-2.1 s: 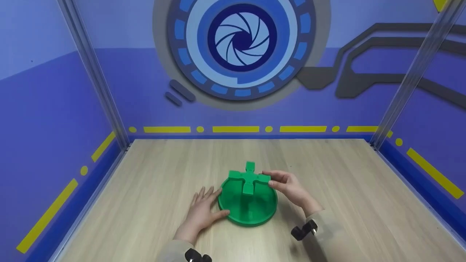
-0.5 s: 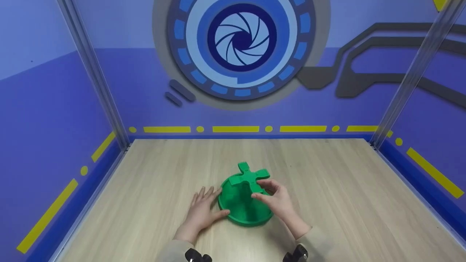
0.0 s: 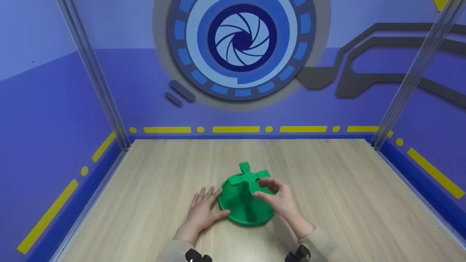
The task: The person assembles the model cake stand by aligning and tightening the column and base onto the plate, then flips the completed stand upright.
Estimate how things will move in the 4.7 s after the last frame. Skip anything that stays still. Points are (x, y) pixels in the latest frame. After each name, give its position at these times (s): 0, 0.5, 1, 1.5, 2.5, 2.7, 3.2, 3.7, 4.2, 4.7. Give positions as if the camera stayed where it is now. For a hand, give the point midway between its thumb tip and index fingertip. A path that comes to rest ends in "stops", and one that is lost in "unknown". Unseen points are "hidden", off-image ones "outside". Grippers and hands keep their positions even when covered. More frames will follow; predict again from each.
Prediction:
right hand: (259, 188) (272, 172) (267, 172) (268, 178) (265, 185) (264, 187) (259, 190) (256, 192) (268, 181) (269, 172)

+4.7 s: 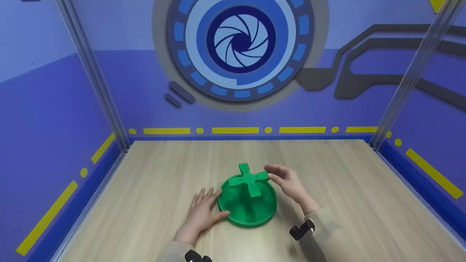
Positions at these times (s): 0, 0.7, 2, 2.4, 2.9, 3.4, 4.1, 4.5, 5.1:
right hand: (269, 173) (268, 177) (266, 186) (263, 188) (260, 191) (256, 194) (270, 177) (268, 173) (268, 178)

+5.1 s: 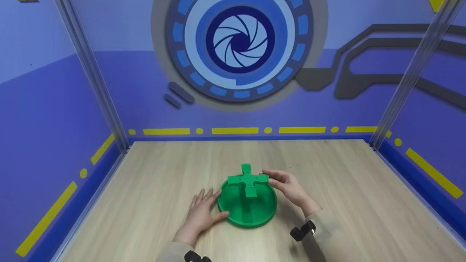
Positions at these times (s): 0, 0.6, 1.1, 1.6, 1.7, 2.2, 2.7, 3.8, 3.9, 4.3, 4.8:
right hand: (268, 178) (266, 182) (265, 186) (264, 189) (263, 189) (263, 190) (262, 190) (261, 190) (262, 191) (270, 183) (275, 201)

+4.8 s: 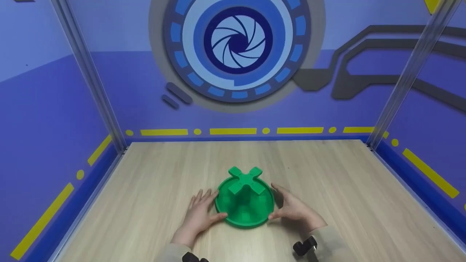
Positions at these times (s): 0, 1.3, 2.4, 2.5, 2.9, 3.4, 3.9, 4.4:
green cross-shaped base with column: (245, 179) (246, 178) (243, 158) (244, 157) (244, 153) (242, 153) hidden hidden
round green plate: (245, 202) (244, 201) (244, 190) (244, 190) (244, 187) (245, 181) (243, 178) (245, 182)
left hand: (225, 205) (225, 206) (218, 191) (217, 190) (217, 187) (218, 184) (215, 175) (217, 177)
right hand: (273, 202) (270, 205) (272, 188) (273, 186) (276, 186) (277, 183) (276, 173) (275, 178)

